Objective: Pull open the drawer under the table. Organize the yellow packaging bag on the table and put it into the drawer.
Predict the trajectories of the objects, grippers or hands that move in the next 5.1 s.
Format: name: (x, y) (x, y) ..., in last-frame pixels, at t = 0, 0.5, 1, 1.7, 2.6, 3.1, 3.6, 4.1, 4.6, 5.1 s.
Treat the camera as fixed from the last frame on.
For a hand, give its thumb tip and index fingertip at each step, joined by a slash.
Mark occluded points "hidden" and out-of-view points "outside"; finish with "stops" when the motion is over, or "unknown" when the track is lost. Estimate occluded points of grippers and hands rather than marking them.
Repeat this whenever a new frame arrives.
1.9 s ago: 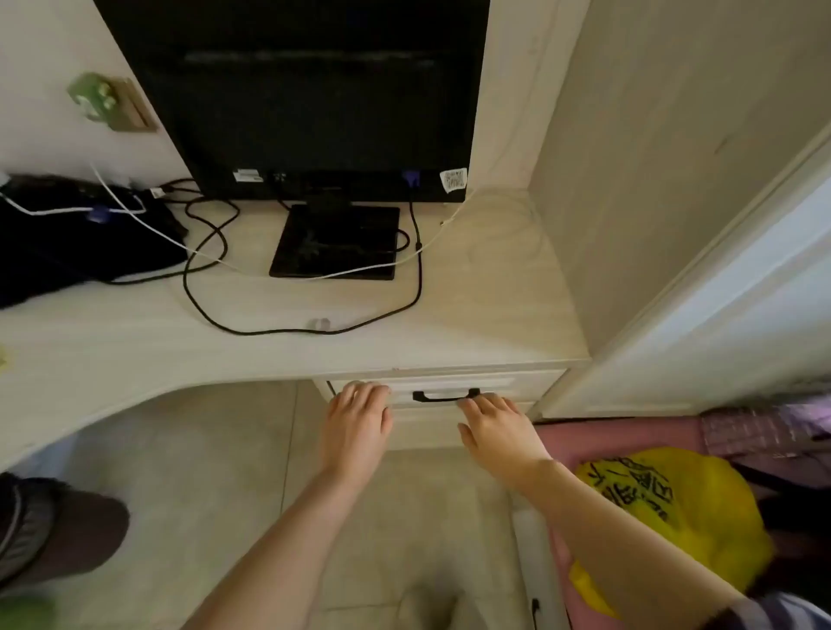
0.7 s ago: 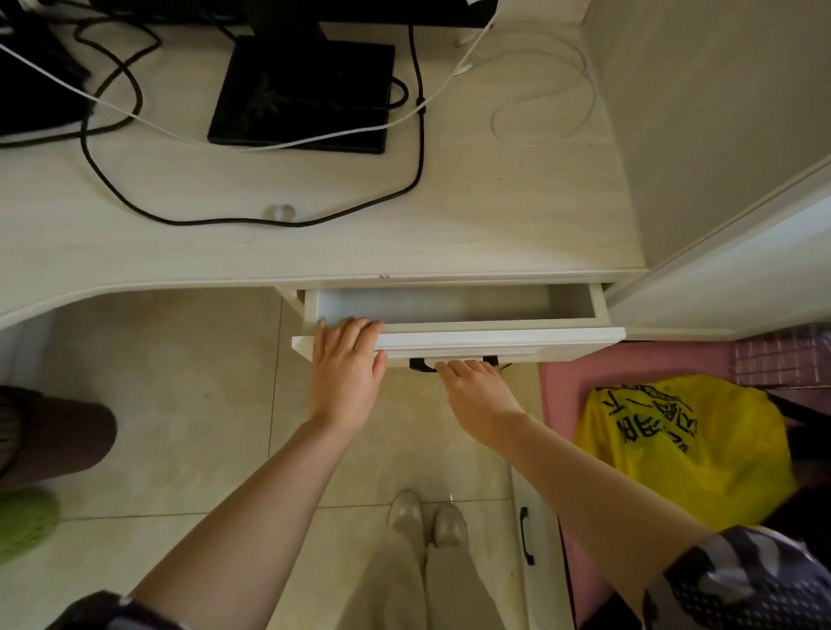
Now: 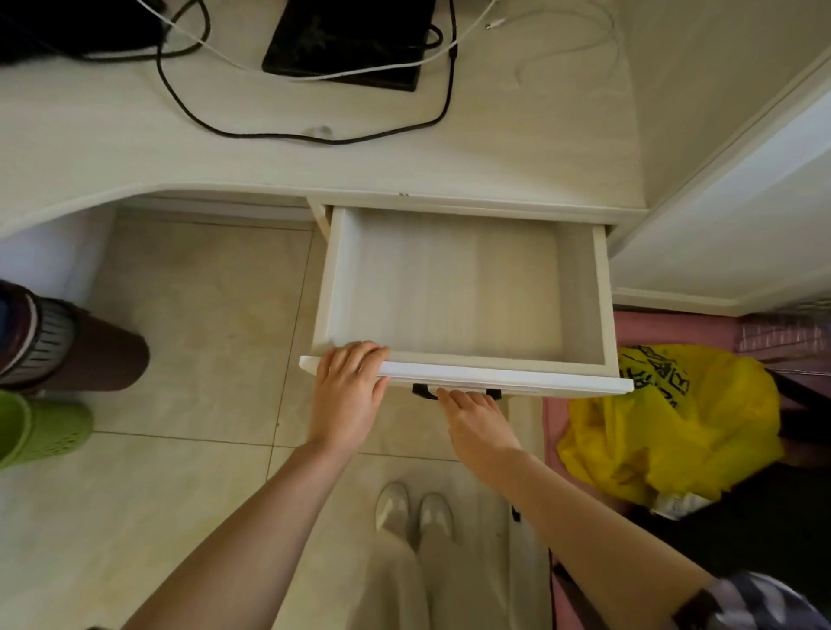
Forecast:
white wooden drawer with black handle: (465, 301) (467, 314) (478, 310) (506, 308) stops
left hand: (383, 378)/(382, 352) (385, 426)/(384, 401) (327, 453)/(326, 424) outside outside outside outside outside outside outside
right hand: (459, 422)/(441, 381) (463, 461)/(444, 420) (427, 451)/(417, 421) (24, 442)/(47, 425) outside outside outside outside outside outside

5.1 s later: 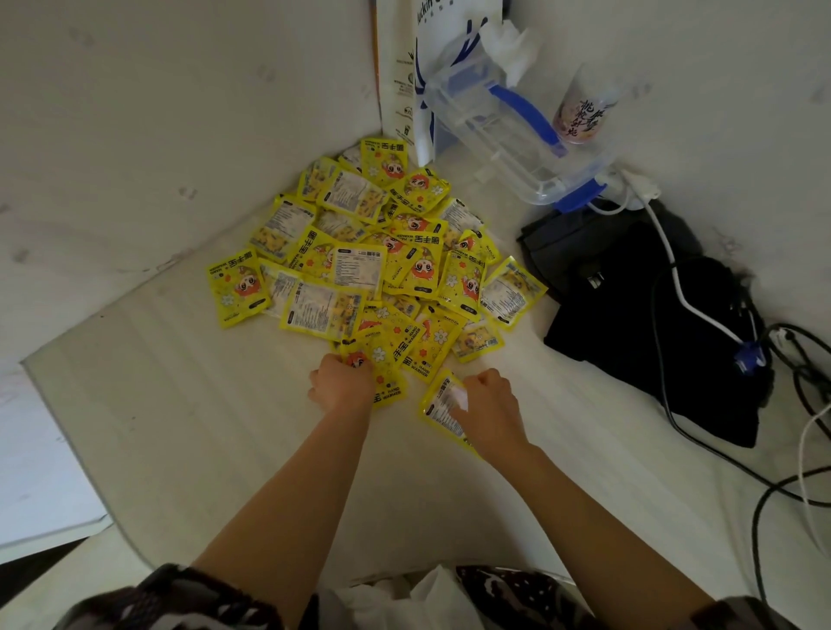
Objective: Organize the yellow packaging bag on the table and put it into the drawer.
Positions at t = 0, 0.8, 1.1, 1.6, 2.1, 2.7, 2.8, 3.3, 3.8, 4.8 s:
bunch of yellow packets, cartoon side up: (369, 373) (335, 391) (313, 370) (330, 313) (312, 316) (347, 382) (358, 399) (367, 485) (386, 622) outside
bunch of yellow packets, label side up: (454, 408) (453, 391) (461, 348) (474, 285) (469, 282) (492, 339) (496, 366) (468, 520) outside outside
left hand: (366, 360)/(348, 361) (331, 385)/(314, 383) (309, 359)/(289, 337) (330, 305)/(327, 279) (318, 320)/(311, 307) (345, 381)/(337, 376) (355, 399)/(348, 392) (355, 489)/(361, 477) outside/(388, 616) outside
right hand: (452, 403)/(463, 383) (456, 384)/(453, 369) (458, 337)/(469, 338) (470, 270)/(473, 270) (464, 269)/(469, 268) (494, 325)/(496, 318) (500, 351)/(501, 346) (477, 511)/(479, 509) outside outside

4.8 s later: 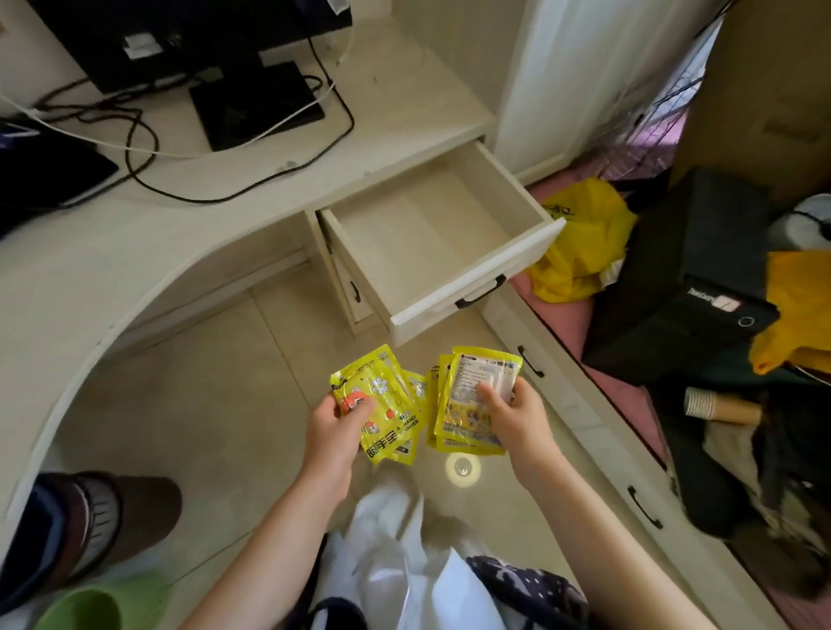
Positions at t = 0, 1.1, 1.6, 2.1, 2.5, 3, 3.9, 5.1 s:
bunch of yellow packets, cartoon side up: (379, 404) (408, 249) (407, 280) (407, 280) (407, 274) (407, 274) hidden hidden
bunch of yellow packets, label side up: (476, 399) (455, 222) (443, 260) (455, 254) (450, 242) (450, 242) hidden hidden
left hand: (373, 402)/(368, 396) (407, 248)/(401, 246) (404, 285)/(402, 277) (401, 291)/(392, 291) (405, 261)/(395, 257) (359, 324)/(350, 319) (84, 486)/(74, 480) outside
right hand: (480, 385)/(481, 382) (454, 205)/(457, 211) (441, 250)/(442, 251) (464, 240)/(470, 242) (460, 220)/(455, 222) (390, 269)/(380, 269) (101, 384)/(98, 382) outside

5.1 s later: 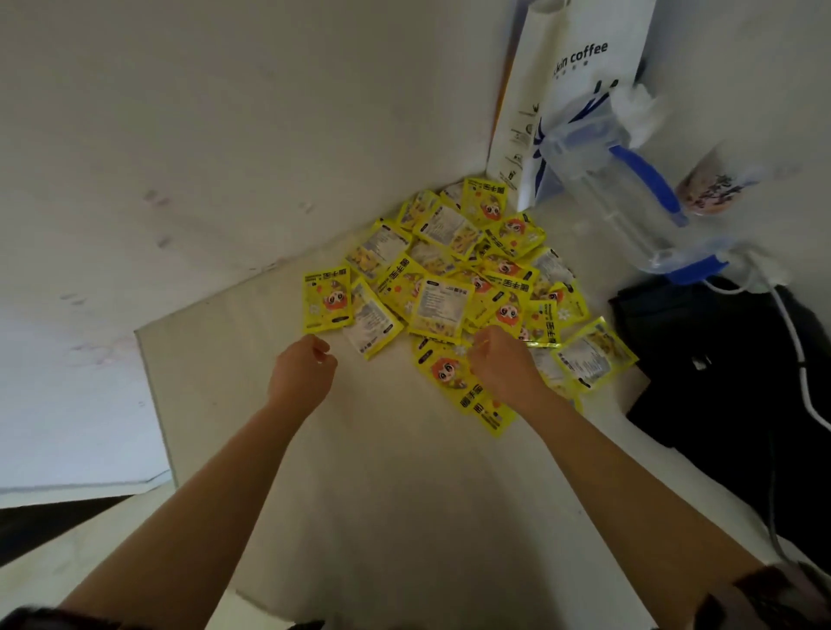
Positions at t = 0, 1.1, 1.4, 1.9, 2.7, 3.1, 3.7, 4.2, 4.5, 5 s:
second bunch of yellow packets, cartoon side up: (327, 299) (337, 302) (342, 304) (376, 337) (383, 340) (377, 300) (396, 300) (406, 325) (414, 360) (406, 444)
second bunch of yellow packets, label side up: (440, 308) (446, 320) (464, 329) (463, 377) (452, 372) (476, 293) (464, 286) (494, 305) (506, 354) (499, 480)
left hand: (326, 355)/(325, 347) (347, 297)/(306, 313) (359, 298)/(329, 312) (377, 347)/(380, 329) (371, 344)/(382, 318) (386, 305)/(374, 288) (410, 304)/(392, 292) (414, 333)/(406, 317) (430, 362)/(420, 349) (419, 458)/(415, 434)
right hand: (472, 346)/(476, 337) (439, 327)/(470, 274) (463, 328)/(484, 302) (470, 378)/(475, 364) (457, 368)/(460, 342) (483, 291)/(495, 261) (465, 281)/(482, 272) (497, 296)/(512, 298) (512, 346)/(524, 343) (509, 474)/(520, 473)

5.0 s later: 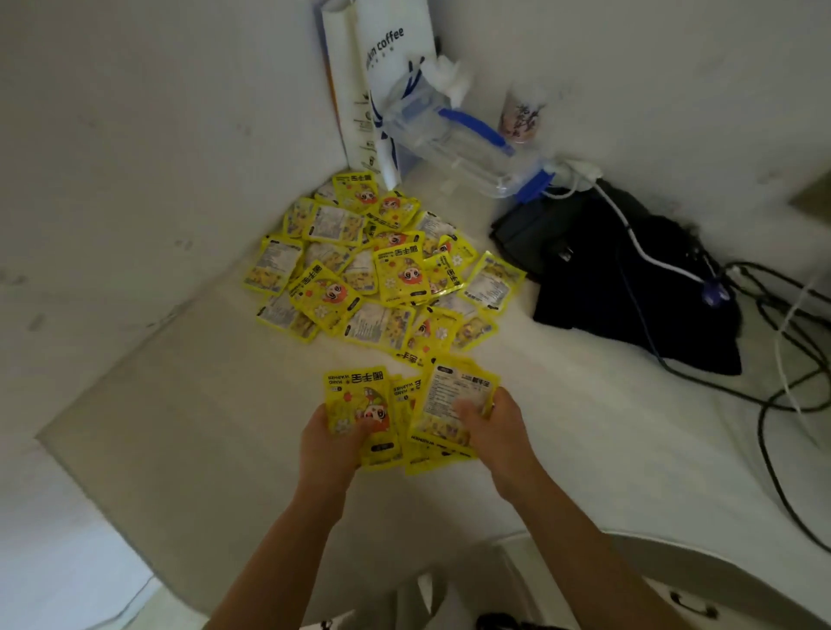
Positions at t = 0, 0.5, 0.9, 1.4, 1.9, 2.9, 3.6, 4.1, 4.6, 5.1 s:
second bunch of yellow packets, cartoon side up: (361, 416) (410, 544) outside outside outside outside outside outside stops
second bunch of yellow packets, label side up: (451, 409) (503, 565) outside outside outside outside outside outside stops
left hand: (377, 422)/(366, 404) (423, 541)/(419, 510) outside outside outside outside outside outside outside outside
right hand: (457, 400)/(466, 397) (513, 570)/(522, 558) outside outside outside outside outside outside outside outside

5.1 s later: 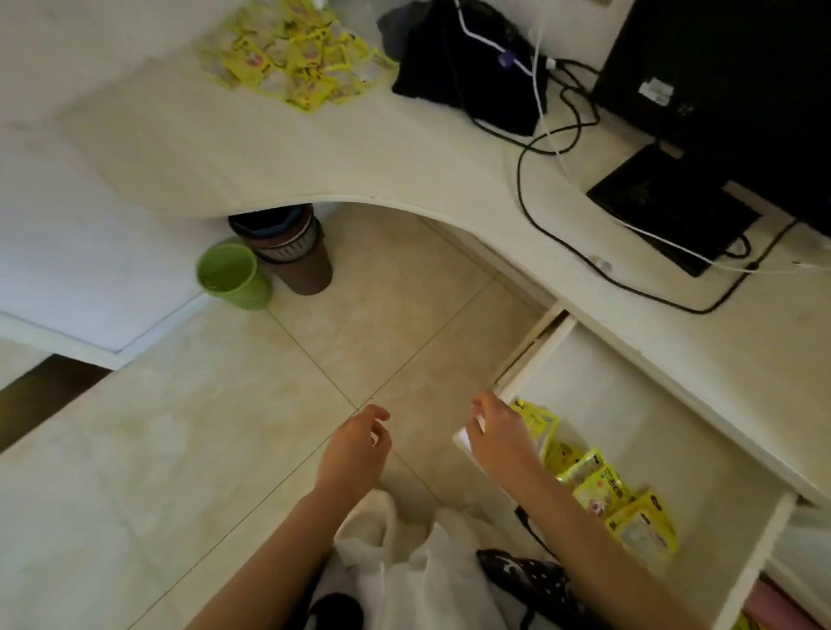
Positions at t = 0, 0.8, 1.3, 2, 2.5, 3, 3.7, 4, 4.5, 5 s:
third bunch of yellow packets, cartoon side up: (247, 61) (247, 61) (247, 61) (247, 61) (244, 59) (235, 65) (210, 61) (215, 72) (222, 90) (217, 80)
yellow packet with cartoon face: (310, 91) (310, 91) (310, 91) (310, 91) (305, 88) (300, 95) (299, 86) (295, 59) (274, 84) (283, 71)
left hand: (381, 423)/(390, 412) (230, 275)/(238, 272) (244, 170)/(250, 169) (221, 96)/(228, 96) (234, 60)/(218, 70) (239, 64)/(214, 60) (208, 62)/(202, 53) (206, 74)/(213, 59) (218, 89)/(214, 77) (215, 82)/(209, 74)
right hand: (475, 415)/(471, 402) (320, 245)/(324, 242) (311, 132)/(315, 131) (303, 91)/(313, 97) (297, 86)/(316, 99) (310, 86)/(318, 93) (296, 84)/(311, 83) (296, 57)/(299, 53) (269, 88)/(275, 79) (276, 71)/(287, 68)

